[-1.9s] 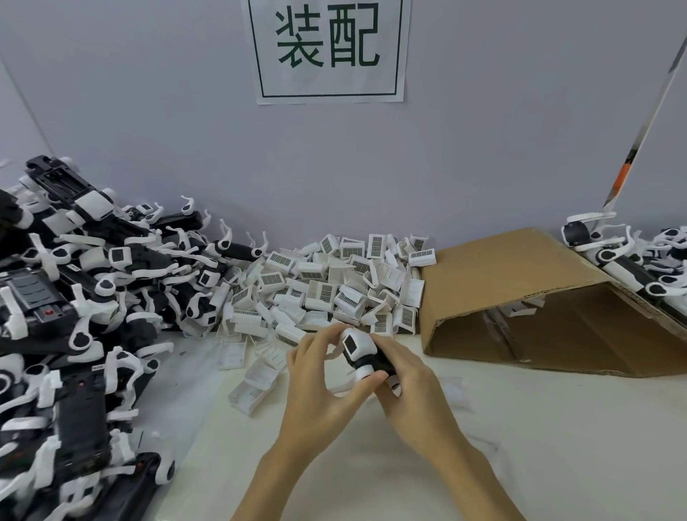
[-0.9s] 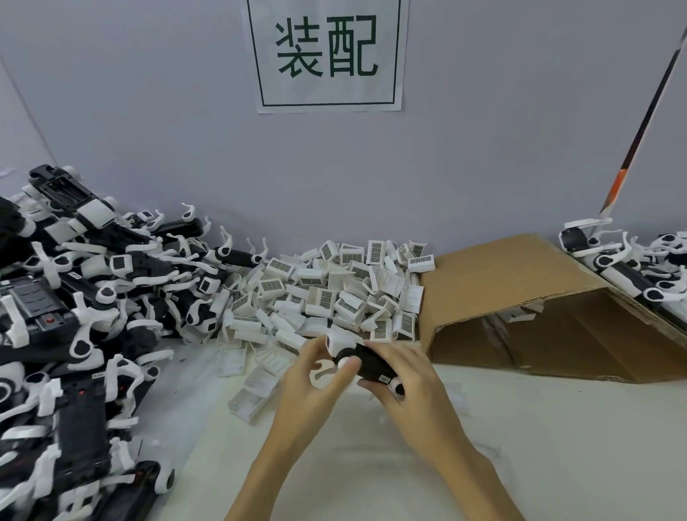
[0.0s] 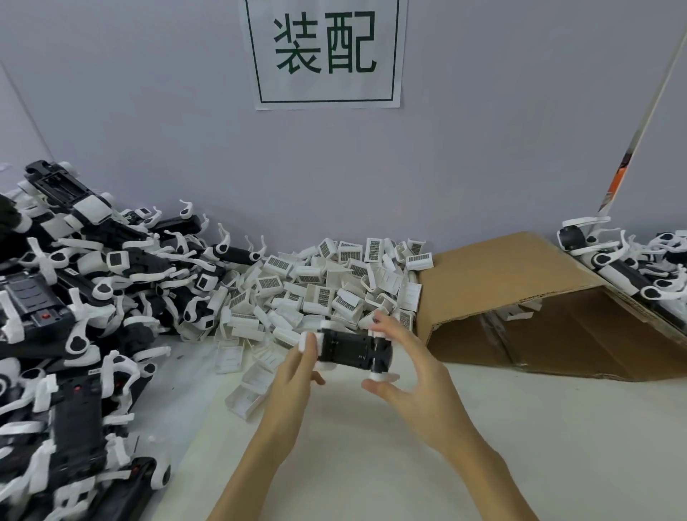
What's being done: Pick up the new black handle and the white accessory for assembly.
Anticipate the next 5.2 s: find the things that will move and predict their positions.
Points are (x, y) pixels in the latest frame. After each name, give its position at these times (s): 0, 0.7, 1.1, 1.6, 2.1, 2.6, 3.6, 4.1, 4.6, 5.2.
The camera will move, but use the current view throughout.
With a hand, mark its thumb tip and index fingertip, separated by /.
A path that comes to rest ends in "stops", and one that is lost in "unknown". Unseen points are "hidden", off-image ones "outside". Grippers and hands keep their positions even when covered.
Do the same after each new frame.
black handle body with white legs: (351, 349) (355, 350) (362, 352) (361, 352) (341, 364) (354, 364) (343, 355) (347, 347) (348, 352) (320, 348)
left hand: (308, 329)/(336, 339) (328, 349)/(326, 322) (335, 344)/(321, 316) (354, 348)/(348, 315) (314, 324)/(330, 319) (324, 335)/(352, 325) (319, 341)/(323, 344) (321, 339)/(318, 325) (327, 349)/(323, 325) (310, 336)/(307, 336)
right hand: (362, 383)/(368, 327) (377, 342)/(366, 346) (384, 341)/(373, 335) (379, 369)/(361, 348) (379, 359)/(344, 352) (379, 351)/(353, 353) (360, 383)/(359, 329) (352, 382)/(360, 343) (356, 384)/(356, 351) (429, 418)/(410, 381)

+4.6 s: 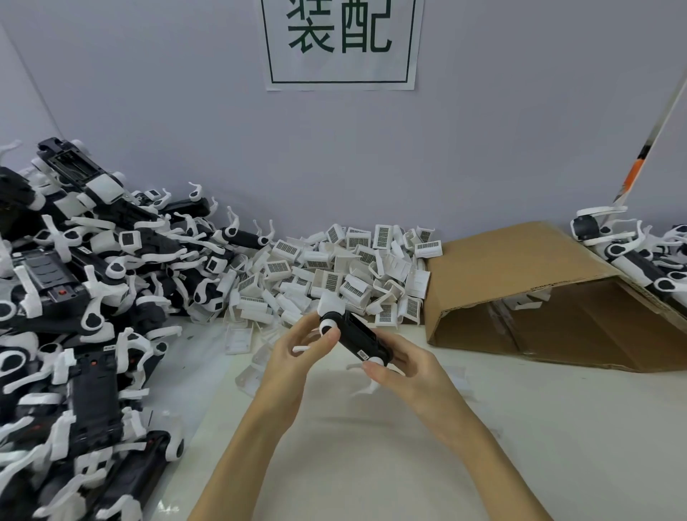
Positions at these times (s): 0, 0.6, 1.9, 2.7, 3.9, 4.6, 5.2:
black handle body with white legs: (357, 335) (329, 331) (358, 348) (383, 347) (352, 349) (368, 345) (385, 330)
white box-shaped cover with grille: (459, 380) (459, 380) (365, 343) (387, 354) (358, 347) (385, 342) (399, 323)
left hand: (338, 331)/(333, 309) (320, 319)/(316, 320) (350, 321)/(355, 334) (371, 356)/(363, 321) (340, 321)/(327, 333) (375, 344)/(357, 310) (320, 319)/(318, 296)
right hand: (365, 367)/(365, 335) (435, 402)/(417, 366) (362, 366)/(361, 324) (379, 358)/(383, 338) (357, 367)/(361, 332) (366, 357)/(371, 334) (368, 341)/(382, 321)

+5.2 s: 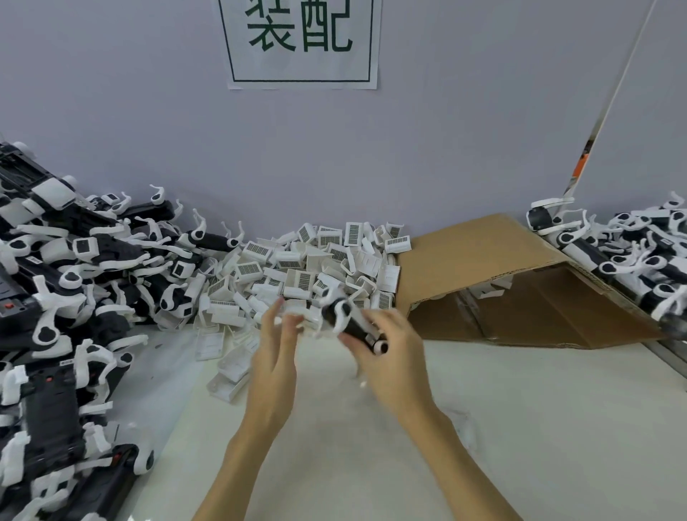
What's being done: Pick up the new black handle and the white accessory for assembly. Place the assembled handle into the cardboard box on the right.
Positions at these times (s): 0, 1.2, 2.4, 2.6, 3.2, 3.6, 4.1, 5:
black handle body with white legs: (6, 295) (6, 295) (345, 337) (346, 331) (324, 323) (327, 335) (337, 330) (341, 335)
left hand: (290, 318)/(288, 296) (153, 327)/(127, 311) (371, 350)/(362, 295) (376, 359)/(340, 292) (317, 335)/(310, 320) (300, 314)/(320, 345) (320, 322)/(327, 331) (326, 323)/(331, 328)
right hand: (339, 337)/(353, 317) (354, 323)/(330, 334) (371, 304)/(346, 301) (368, 304)/(345, 310) (384, 305)/(364, 320) (356, 318)/(346, 347) (367, 313)/(357, 324) (362, 315)/(360, 319)

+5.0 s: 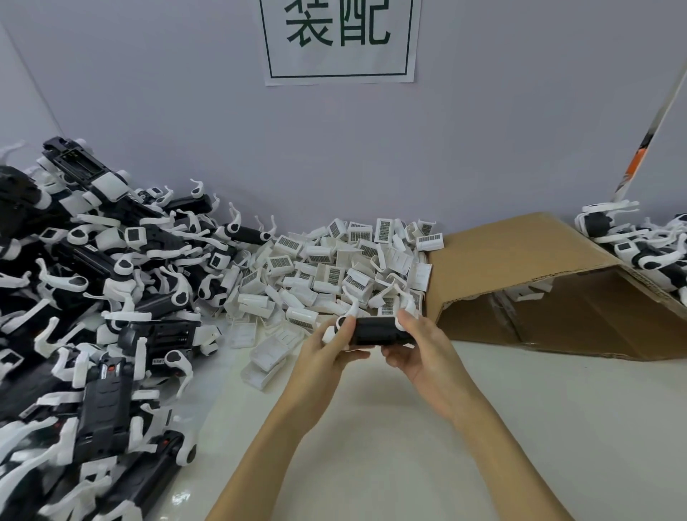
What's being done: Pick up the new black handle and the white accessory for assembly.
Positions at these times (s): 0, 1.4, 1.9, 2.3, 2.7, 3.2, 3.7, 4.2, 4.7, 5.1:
black handle body with white legs: (375, 331) (373, 323) (365, 330) (369, 339) (377, 338) (374, 337) (347, 331) (360, 346) (348, 329) (336, 320)
left hand: (357, 318)/(362, 324) (352, 349)/(364, 326) (353, 328)/(347, 314) (359, 364)/(346, 313) (392, 363)/(372, 309) (368, 343)/(359, 305) (347, 334)/(332, 319) (346, 319)/(347, 360) (335, 309)/(339, 321) (316, 306)/(319, 317)
right hand: (394, 312)/(390, 316) (393, 326)/(374, 310) (369, 362)/(366, 326) (378, 368)/(368, 324) (379, 355)/(369, 307) (365, 357)/(367, 314) (362, 348)/(365, 322) (381, 316)/(370, 359) (372, 323)/(364, 327) (448, 406)/(491, 375)

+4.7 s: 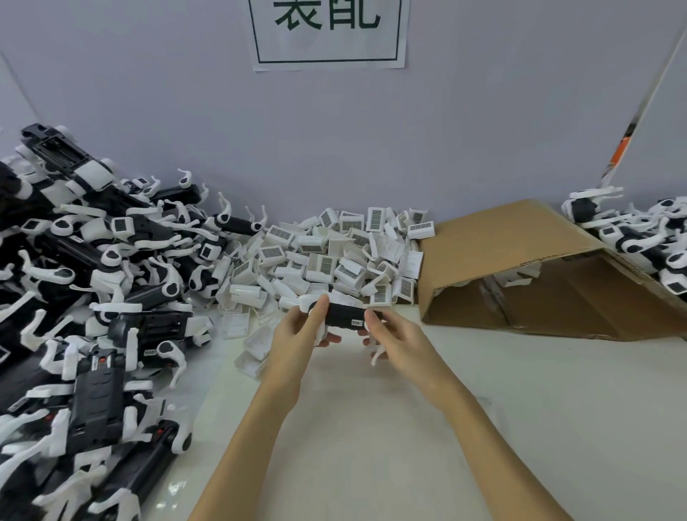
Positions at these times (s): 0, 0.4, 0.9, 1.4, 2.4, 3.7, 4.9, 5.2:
black handle body with white legs: (341, 316) (331, 314) (351, 329) (366, 337) (361, 336) (351, 336) (369, 325) (406, 305)
white box-shaped cover with grille: (485, 413) (484, 421) (413, 335) (396, 309) (367, 328) (355, 332) (378, 320) (409, 299)
left hand: (328, 296)/(332, 309) (309, 294)/(313, 305) (338, 304)/(333, 317) (355, 312)/(355, 329) (361, 308)/(353, 333) (346, 311)/(352, 326) (363, 315)/(354, 315) (306, 285)/(319, 287)
right hand: (365, 309)/(357, 313) (440, 388)/(481, 357) (410, 304)/(404, 322) (415, 300)/(406, 295) (359, 351)/(363, 314) (360, 357)/(357, 312) (370, 346)/(372, 317) (382, 325)/(389, 305)

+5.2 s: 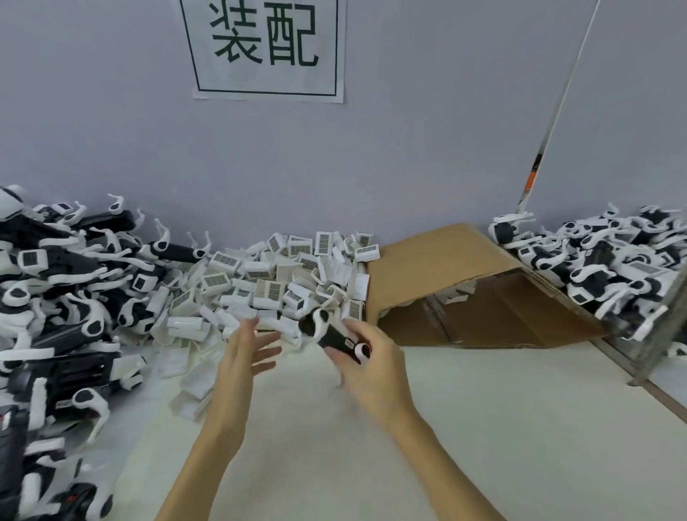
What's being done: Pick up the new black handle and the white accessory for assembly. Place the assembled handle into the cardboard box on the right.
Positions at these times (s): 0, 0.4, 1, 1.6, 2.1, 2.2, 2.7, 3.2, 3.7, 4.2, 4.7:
black handle body with white legs: (334, 337) (516, 231) stops
black handle body with white legs: (73, 374) (73, 374) (31, 372) (253, 339) (321, 348) stops
left hand: (248, 315)/(264, 316) (242, 329)/(271, 347) (138, 364)/(101, 322) (284, 362)/(282, 308) (321, 375)/(297, 314) (314, 375)/(296, 323) (303, 344)/(308, 344) (306, 347)/(309, 333) (313, 377)/(307, 329) (313, 345)/(299, 333) (299, 343)/(299, 338)
right hand: (328, 351)/(335, 330) (433, 230)/(403, 236) (315, 348)/(296, 359) (330, 340)/(313, 337) (346, 327)/(340, 318) (342, 327)/(336, 319) (342, 323)/(336, 333) (332, 331)/(329, 341) (354, 316)/(342, 315) (350, 325)/(338, 331) (344, 327)/(348, 317)

